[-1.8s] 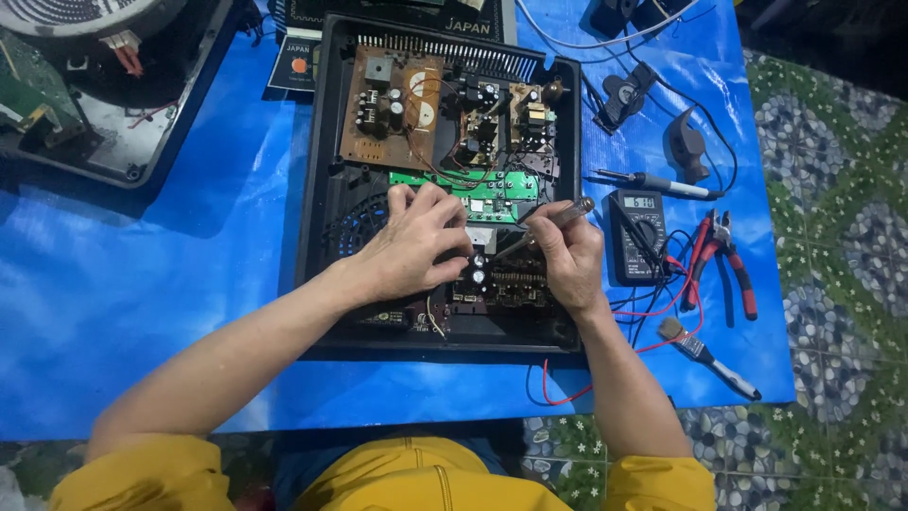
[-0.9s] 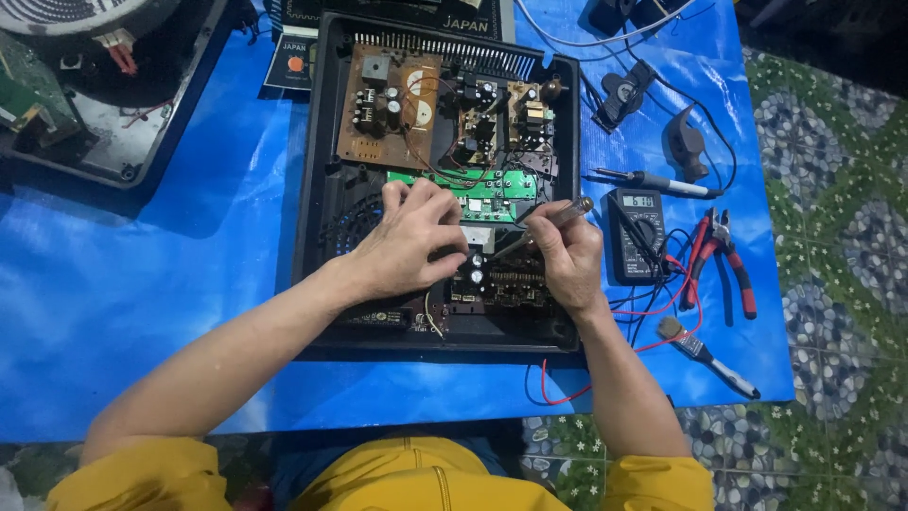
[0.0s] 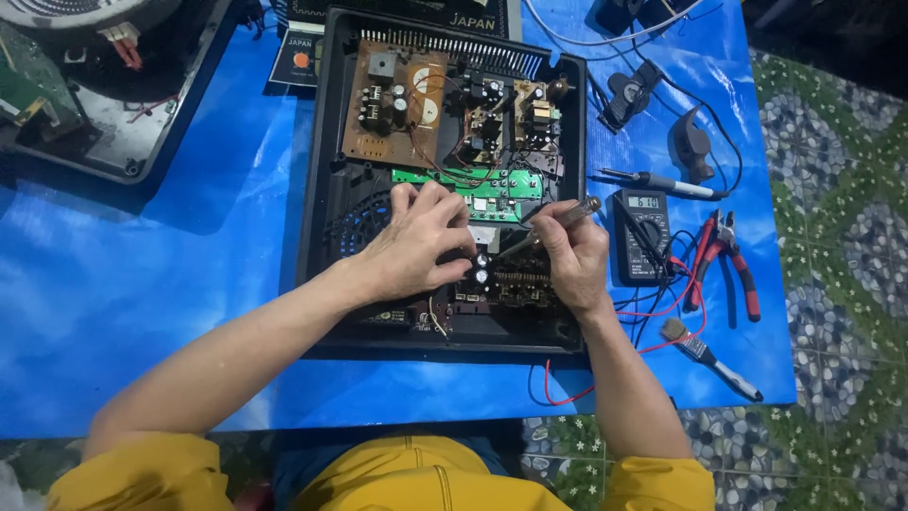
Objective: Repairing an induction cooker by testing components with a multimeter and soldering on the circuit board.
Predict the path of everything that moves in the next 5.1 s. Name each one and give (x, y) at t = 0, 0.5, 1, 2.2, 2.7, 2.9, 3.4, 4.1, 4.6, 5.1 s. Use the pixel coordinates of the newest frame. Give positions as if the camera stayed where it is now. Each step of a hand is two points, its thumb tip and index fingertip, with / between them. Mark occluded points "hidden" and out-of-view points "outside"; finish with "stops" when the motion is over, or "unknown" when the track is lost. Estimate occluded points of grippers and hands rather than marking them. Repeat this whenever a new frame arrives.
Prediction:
clear-handled tester screwdriver with brass cap: (556, 224) (557, 224) (556, 226) (555, 229) (586, 221) (600, 219) (601, 220) (592, 229) (584, 238) (574, 240)
left hand: (465, 265)/(459, 255) (467, 256)/(460, 247) (459, 263)/(455, 254) (459, 267)/(458, 252) (471, 276)/(483, 252) (478, 289)/(489, 259) (471, 288)/(482, 260) (469, 285)/(484, 259) (467, 265)/(467, 248) (466, 276)/(460, 254)
right hand: (539, 214)/(531, 220) (540, 216)/(530, 222) (540, 216)/(532, 222) (536, 220)/(528, 218) (583, 206)/(567, 211) (605, 200)/(590, 211) (605, 201)/(592, 216) (585, 213)/(570, 223) (566, 222)/(557, 230) (555, 226)/(548, 234)

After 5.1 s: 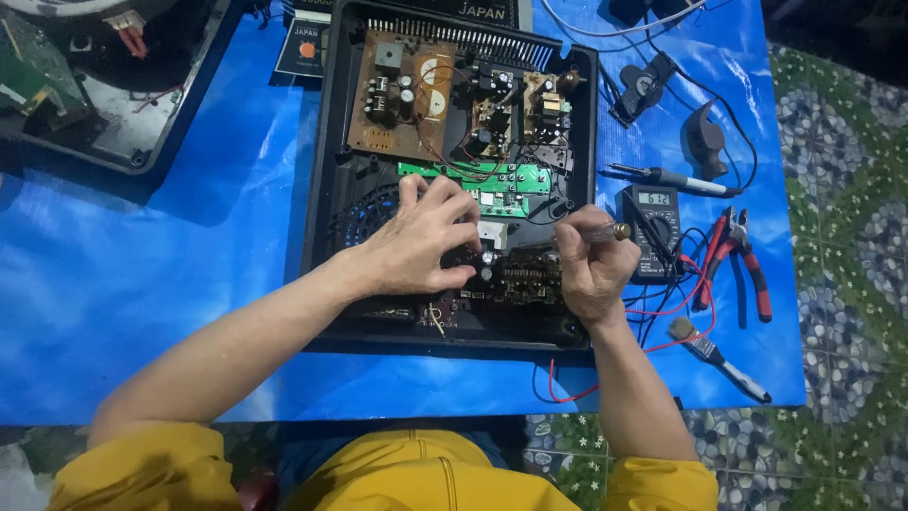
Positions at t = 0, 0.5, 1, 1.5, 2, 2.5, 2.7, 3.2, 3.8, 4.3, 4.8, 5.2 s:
clear-handled tester screwdriver with brass cap: (583, 237) (572, 237) (556, 240) (564, 238) (574, 241) (563, 238) (562, 238) (562, 239) (561, 237) (562, 236) (561, 235) (600, 222)
left hand: (471, 271)/(466, 250) (461, 230)/(462, 219) (463, 235)/(465, 221) (464, 259)/(461, 251) (460, 265)/(461, 253) (463, 264)/(460, 250) (464, 263)/(462, 246) (463, 260)/(461, 249) (463, 260)/(460, 250) (468, 258)/(467, 243) (473, 259)/(467, 244) (464, 230)/(463, 207)
right hand: (563, 223)/(556, 230) (550, 226)/(544, 223) (536, 229)/(530, 228) (546, 227)/(538, 230) (554, 226)/(546, 237) (544, 228)/(536, 236) (543, 227)/(535, 233) (542, 228)/(534, 234) (542, 229)/(534, 233) (541, 226)/(535, 230) (540, 226)/(535, 229) (585, 214)/(567, 209)

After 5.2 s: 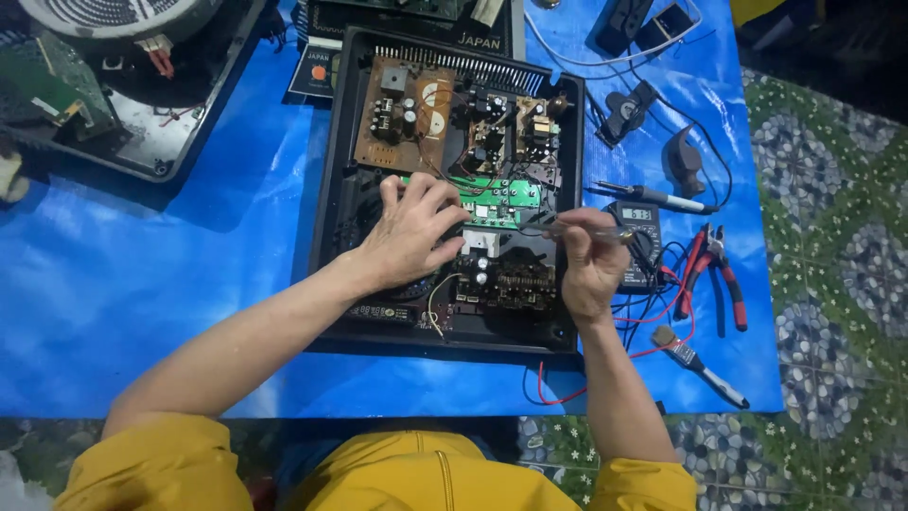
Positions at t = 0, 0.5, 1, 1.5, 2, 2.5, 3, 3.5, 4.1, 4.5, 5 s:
clear-handled tester screwdriver with brass cap: (583, 233) (546, 231) (553, 232) (545, 227) (554, 223) (541, 224) (533, 220) (565, 222) (567, 220) (545, 221) (541, 220)
left hand: (461, 240)/(461, 219) (460, 241)/(460, 215) (459, 241)/(461, 217) (462, 217)/(463, 206) (462, 212)/(461, 192) stops
right hand: (569, 225)/(554, 221) (528, 224)/(526, 219) (543, 218)/(534, 214) (538, 218)/(533, 211) (545, 213)/(538, 205) (528, 220)/(523, 208) (526, 221)/(523, 207) (557, 211)/(548, 207) (560, 210)/(552, 205) (537, 219)/(530, 207) (531, 221)/(527, 205)

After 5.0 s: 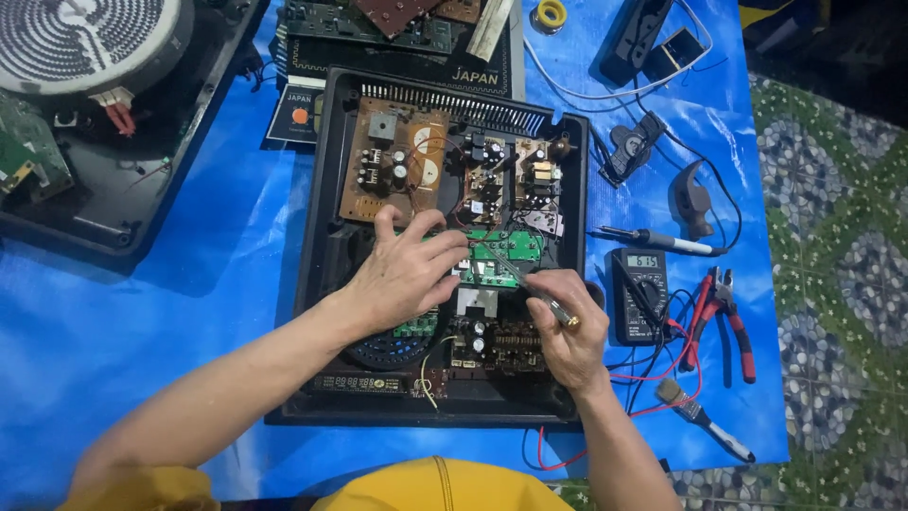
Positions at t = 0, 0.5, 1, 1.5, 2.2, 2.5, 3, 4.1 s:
clear-handled tester screwdriver with brass cap: (542, 295) (536, 293) (534, 292) (535, 291) (570, 294) (578, 295) (570, 294) (586, 307)
right hand: (532, 296)/(527, 277) (524, 296)/(521, 277) (524, 294)/(520, 275) (525, 291)/(521, 275) (560, 280)/(550, 272) (572, 280)/(560, 272) (560, 280)/(553, 269) (576, 293)/(565, 291)

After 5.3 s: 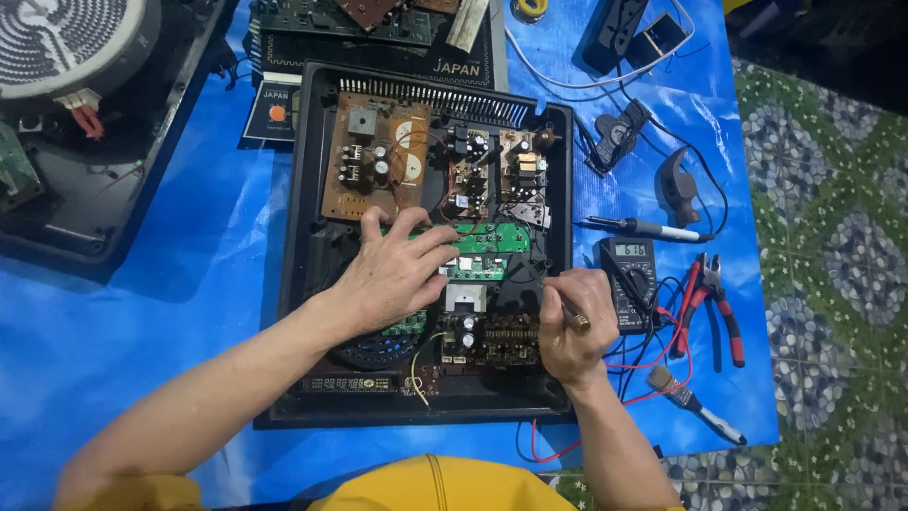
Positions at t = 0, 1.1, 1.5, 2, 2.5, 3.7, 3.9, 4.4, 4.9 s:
clear-handled tester screwdriver with brass cap: (563, 301) (559, 300) (552, 294) (551, 293) (552, 294) (544, 294) (534, 301) (514, 314) (514, 316)
right hand: (550, 288)/(541, 284) (548, 285)/(538, 281) (540, 281)/(532, 273) (539, 280)/(531, 272) (539, 279)/(532, 271) (529, 282)/(526, 272) (518, 287)/(515, 276) (503, 298)/(499, 290) (505, 302)/(499, 295)

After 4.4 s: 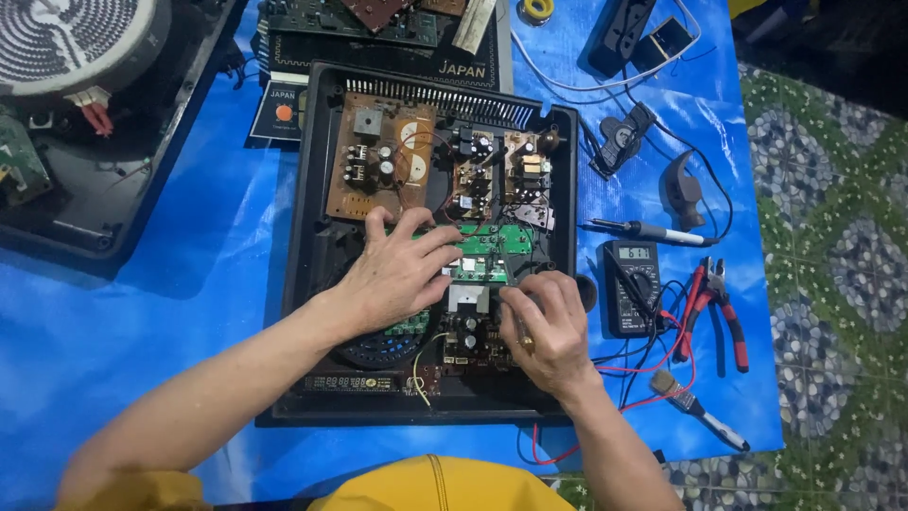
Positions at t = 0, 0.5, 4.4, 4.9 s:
clear-handled tester screwdriver with brass cap: (516, 315) (517, 318) hidden (460, 270)
left hand: (446, 277)/(449, 257) (446, 277)/(448, 255) (509, 240)/(510, 237) (464, 232)/(458, 212)

